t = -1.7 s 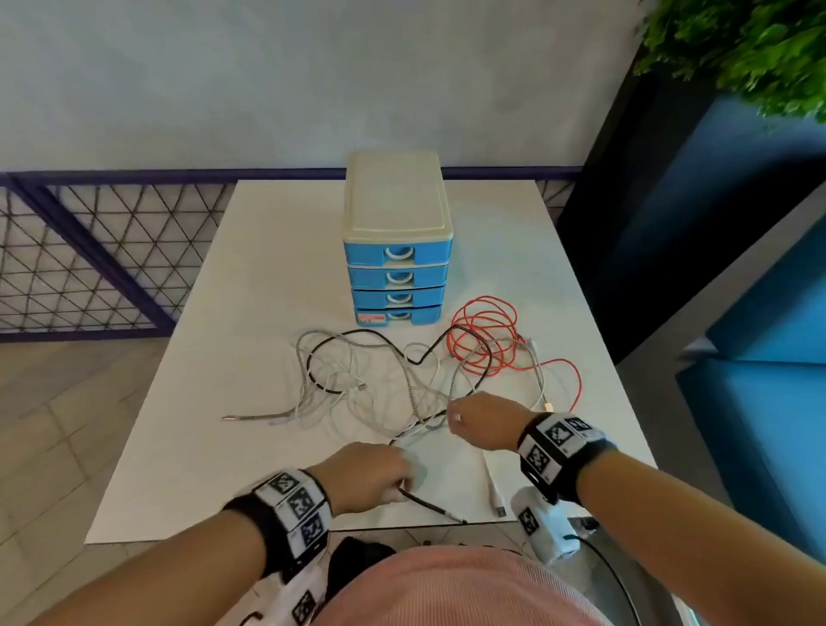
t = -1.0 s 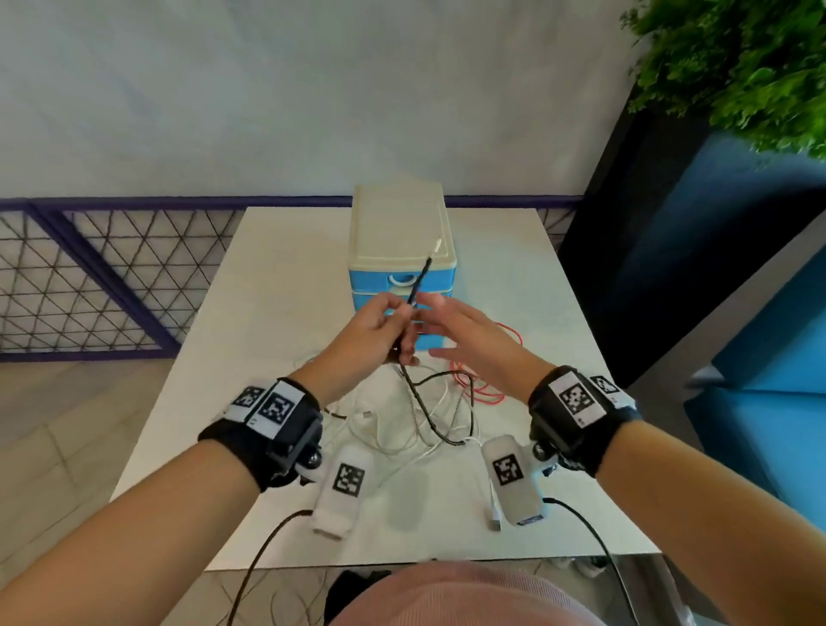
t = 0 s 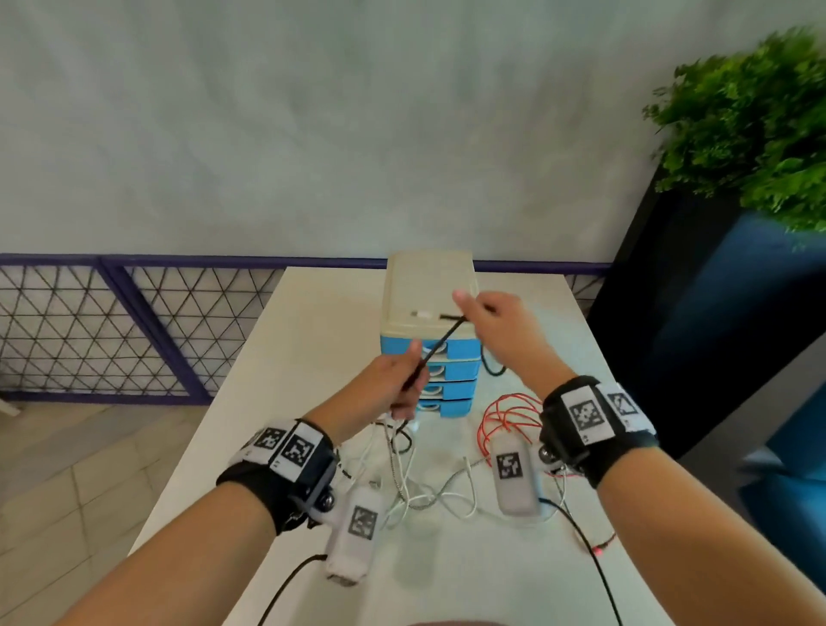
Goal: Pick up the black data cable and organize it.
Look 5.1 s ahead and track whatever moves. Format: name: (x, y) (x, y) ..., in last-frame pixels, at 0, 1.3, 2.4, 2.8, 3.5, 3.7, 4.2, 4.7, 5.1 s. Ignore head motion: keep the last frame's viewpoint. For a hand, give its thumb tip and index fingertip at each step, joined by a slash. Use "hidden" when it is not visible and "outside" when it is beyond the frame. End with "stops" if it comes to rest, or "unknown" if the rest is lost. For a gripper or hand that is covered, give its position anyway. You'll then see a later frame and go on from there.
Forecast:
black data cable: (432, 351) (360, 350) (356, 390) (337, 431) (332, 430) (335, 430) (383, 406) (396, 388) (414, 391)
grey braided data cable: (413, 497) (413, 497) (413, 497) (413, 497) (413, 497) (413, 497) (359, 477) (395, 505) (383, 482)
left hand: (425, 343)/(422, 387) (364, 389)/(366, 415) (269, 342)/(267, 359) (264, 438)/(272, 429) (241, 502)/(253, 483) (249, 505)/(247, 509) (369, 318)/(371, 312) (427, 396)/(424, 411) (381, 390)/(376, 406)
right hand: (450, 292)/(473, 326) (432, 297)/(442, 316) (431, 360)/(429, 364) (404, 346)/(396, 355) (391, 345)/(388, 365) (402, 343)/(397, 362) (385, 310)/(364, 324) (439, 219)/(423, 242) (412, 318)/(423, 317)

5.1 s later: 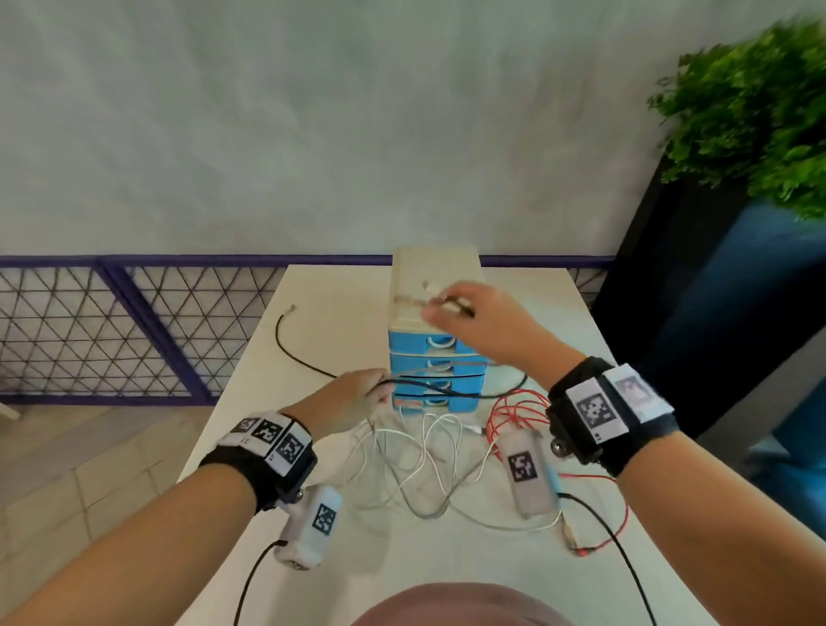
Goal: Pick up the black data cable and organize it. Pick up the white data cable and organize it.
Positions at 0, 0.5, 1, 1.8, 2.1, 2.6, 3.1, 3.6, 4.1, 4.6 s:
black data cable: (426, 386) (410, 307) (399, 272) (437, 233) (430, 244) (362, 347) (401, 414) (404, 417) (396, 403) (399, 410)
grey braided data cable: (400, 478) (385, 340) (354, 282) (428, 256) (432, 253) (350, 332) (370, 398) (340, 419) (345, 424) (341, 429)
white data cable: (426, 458) (426, 458) (426, 458) (426, 458) (426, 458) (426, 458) (426, 458) (406, 432) (396, 399) (398, 404)
left hand: (391, 386)/(387, 402) (373, 377)/(370, 394) (331, 270)/(333, 304) (368, 203)/(369, 238) (371, 199)/(373, 235) (312, 228)/(302, 240) (361, 356)/(345, 371) (397, 354)/(391, 382) (364, 358)/(338, 399) (383, 353)/(368, 390)
right hand: (424, 312)/(435, 311) (464, 261)/(464, 285) (443, 321)/(450, 344) (352, 422)/(360, 402) (367, 421)/(377, 418) (427, 380)/(428, 376) (465, 308)/(456, 321) (412, 329)/(407, 347) (452, 302)/(473, 322) (440, 290)/(437, 283)

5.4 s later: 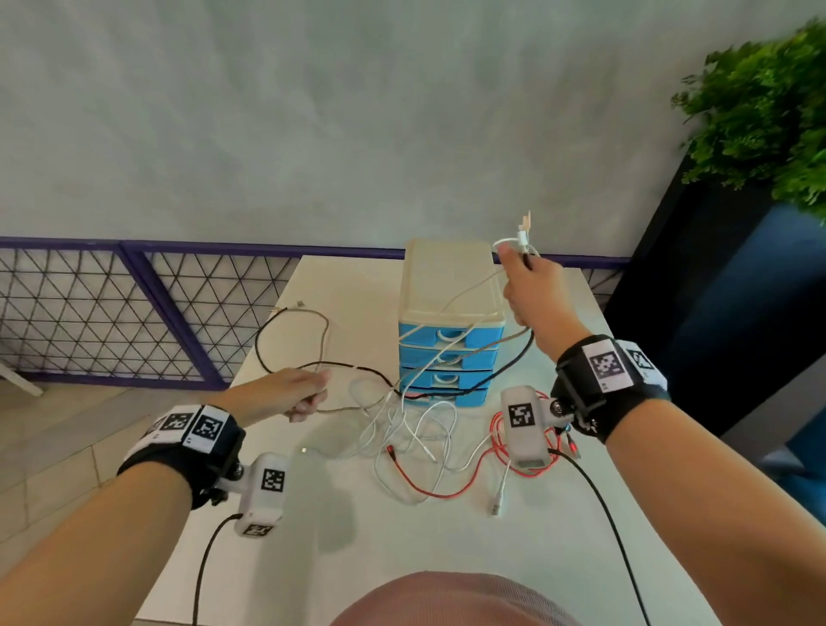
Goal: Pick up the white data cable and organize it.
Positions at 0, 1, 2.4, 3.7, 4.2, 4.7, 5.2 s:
black data cable: (387, 381) (395, 388) (396, 392) (407, 404) (399, 392) (400, 393) (389, 382)
grey braided data cable: (348, 408) (357, 408) (365, 389) (375, 417) (367, 419) (374, 420) (370, 395)
white data cable: (413, 381) (427, 400) (413, 410) (436, 400) (429, 388) (437, 382) (406, 406)
left hand: (337, 366)/(318, 399) (396, 289)/(406, 292) (348, 270)/(358, 273) (434, 377)/(433, 375) (396, 321)/(403, 323) (442, 336)/(434, 355) (369, 415)/(369, 413)
right hand: (502, 243)/(504, 272) (442, 269)/(435, 294) (428, 331)/(420, 353) (438, 270)/(428, 290) (455, 279)/(438, 298) (449, 250)/(435, 272) (488, 172)/(473, 191)

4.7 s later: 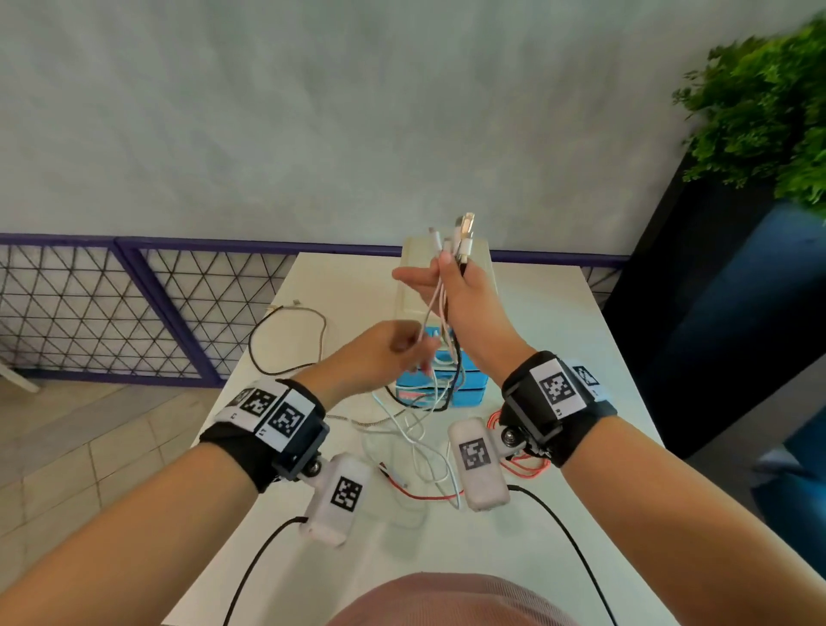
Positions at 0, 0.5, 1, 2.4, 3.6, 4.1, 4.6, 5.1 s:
black data cable: (394, 396) (382, 386) (386, 390) (458, 392) (440, 360) (353, 289) (352, 327) (346, 367)
grey braided data cable: (368, 423) (362, 399) (347, 410) (401, 328) (384, 323) (347, 277) (330, 383) (328, 387)
white data cable: (426, 394) (395, 414) (393, 431) (393, 413) (383, 375) (359, 273) (377, 305) (393, 367)
left hand: (437, 338)/(429, 357) (364, 416)/(364, 414) (429, 330)/(420, 304) (412, 345)/(410, 348) (397, 293)/(389, 267) (285, 241)/(284, 251) (289, 343)/(293, 318) (396, 423)/(372, 428)
right hand: (445, 251)/(430, 273) (485, 170)/(469, 191) (427, 247)/(413, 262) (418, 328)/(439, 337) (409, 294)/(427, 303) (452, 253)/(437, 266) (426, 301)/(416, 317) (435, 302)/(425, 317)

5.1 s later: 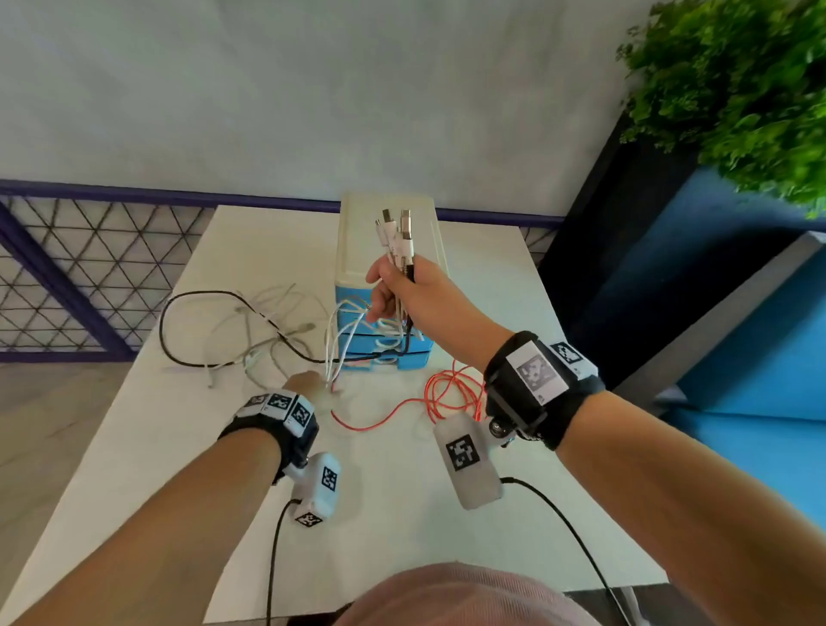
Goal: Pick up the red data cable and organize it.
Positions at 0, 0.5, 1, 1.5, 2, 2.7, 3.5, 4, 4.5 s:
black data cable: (284, 338) (295, 367) (291, 388) (338, 376) (350, 381) (385, 339) (356, 322) (440, 341) (434, 362)
grey braided data cable: (265, 361) (275, 380) (277, 399) (326, 381) (330, 368) (327, 373) (342, 327) (407, 341) (406, 358)
white data cable: (338, 336) (330, 358) (312, 368) (345, 350) (352, 348) (371, 332) (363, 312) (410, 337) (406, 353)
red data cable: (452, 394) (456, 412) (395, 432) (448, 402) (451, 396) (467, 410) (439, 395) (416, 394) (417, 392)
left hand: (342, 391)/(316, 398) (355, 462)/(357, 468) (346, 273)/(357, 295) (392, 220)/(376, 195) (397, 220)/(399, 192) (405, 247)/(423, 307) (378, 282)/(366, 335) (399, 314)/(372, 319) (403, 332)/(383, 278)
right hand: (384, 264)/(372, 281) (390, 258)/(376, 271) (351, 239)/(324, 261) (389, 242)/(376, 264) (370, 260)/(358, 272) (393, 185)/(386, 221) (466, 180)/(460, 206) (393, 234)/(390, 257) (369, 272)/(352, 289)

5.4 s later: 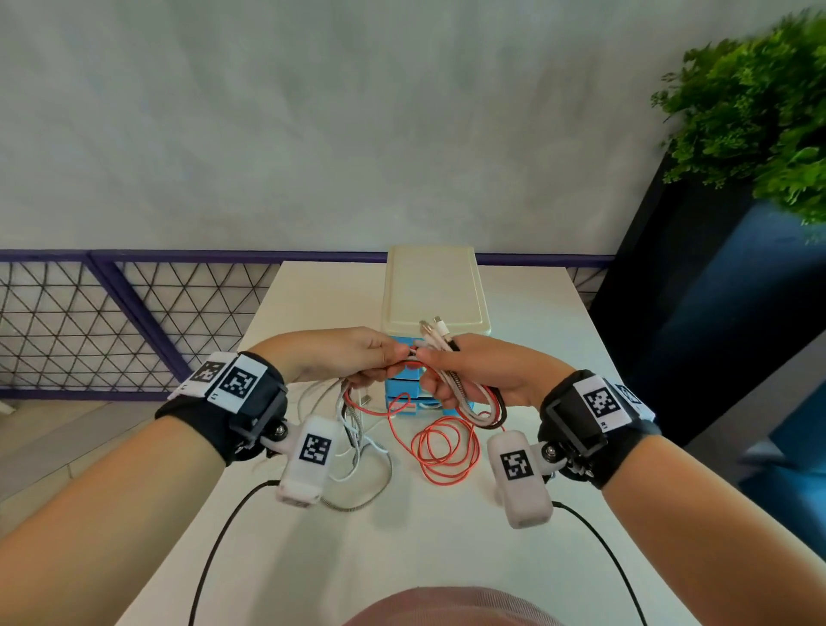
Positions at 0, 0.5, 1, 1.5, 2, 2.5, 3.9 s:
black data cable: (497, 413) (403, 358) (389, 359) (454, 375) (454, 377) (451, 350) (442, 365)
grey braided data cable: (368, 445) (370, 384) (373, 385) (430, 330) (444, 362) (453, 356) (435, 378)
white data cable: (445, 381) (397, 358) (389, 353) (437, 349) (444, 355) (460, 349) (449, 372)
red data cable: (444, 448) (443, 448) (443, 449) (434, 450) (418, 452) (422, 457) (423, 450)
left hand: (411, 347)/(393, 373) (393, 343)/(382, 388) (388, 338)/(393, 364) (433, 340)/(438, 356) (430, 359)/(426, 363) (470, 372)/(454, 410) (427, 402)/(414, 425)
right hand: (413, 350)/(410, 369) (431, 348)/(430, 368) (435, 324)/(431, 345) (443, 283)/(410, 326) (407, 330)/(400, 323) (452, 271)/(443, 294) (492, 247)/(490, 269)

